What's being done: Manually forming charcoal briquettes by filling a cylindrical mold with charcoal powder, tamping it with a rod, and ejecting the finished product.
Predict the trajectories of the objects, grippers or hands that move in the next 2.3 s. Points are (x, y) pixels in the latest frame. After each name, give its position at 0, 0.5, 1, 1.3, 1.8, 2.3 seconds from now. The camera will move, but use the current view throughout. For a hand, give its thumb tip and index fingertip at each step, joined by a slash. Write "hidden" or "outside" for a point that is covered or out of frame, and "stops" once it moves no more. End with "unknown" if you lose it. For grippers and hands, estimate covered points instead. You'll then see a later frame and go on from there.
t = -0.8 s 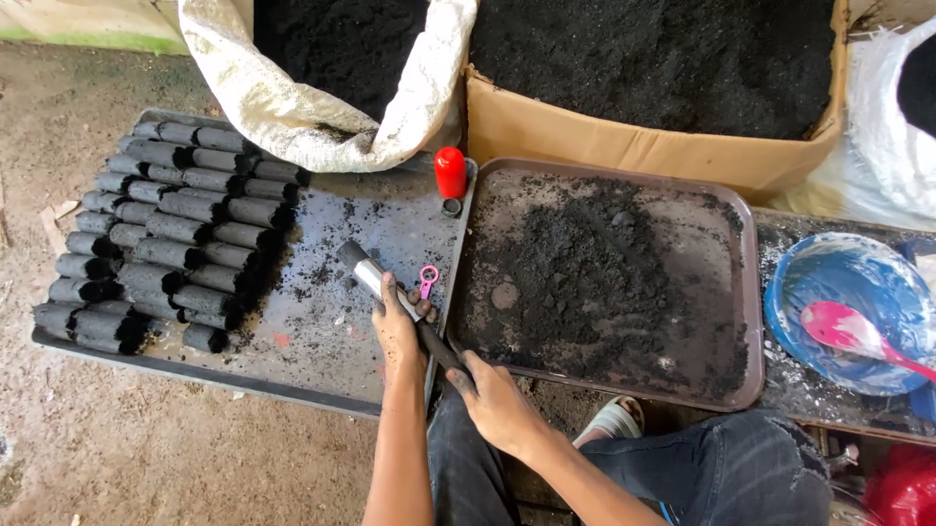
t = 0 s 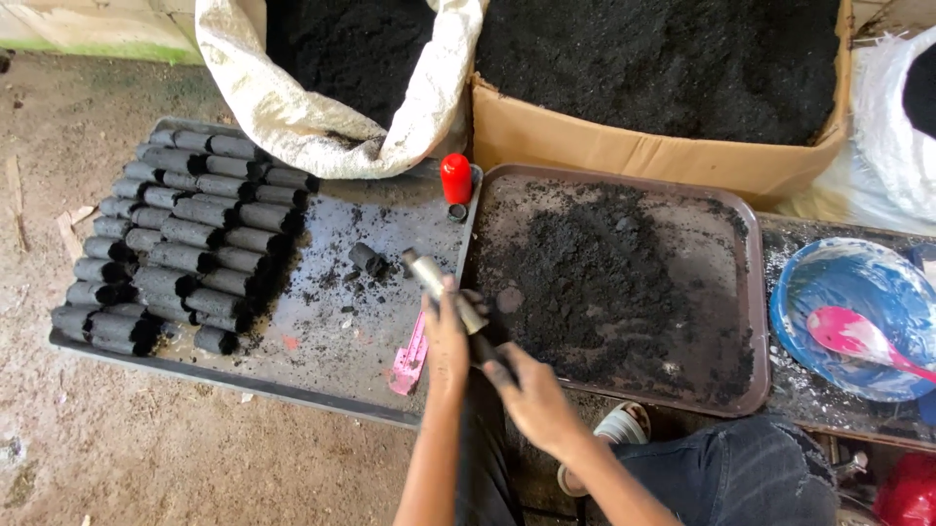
silver cylindrical mold: (448, 295) (623, 251) (665, 245) stops
dark tamping rod: (484, 349) (647, 300) (682, 299) stops
black charcoal briquette: (367, 260) (367, 260) (377, 261) (355, 258) (367, 271) (369, 285)
left hand: (449, 281)/(454, 282) (455, 277)/(456, 262) (396, 274)/(372, 244) (389, 261)/(355, 241) (379, 281)/(359, 251) (391, 290)/(359, 272)
right hand: (484, 361)/(476, 362) (639, 306)/(642, 310) (670, 297)/(669, 305) (674, 298)/(668, 303) (673, 294)/(670, 303) (674, 295)/(673, 292)

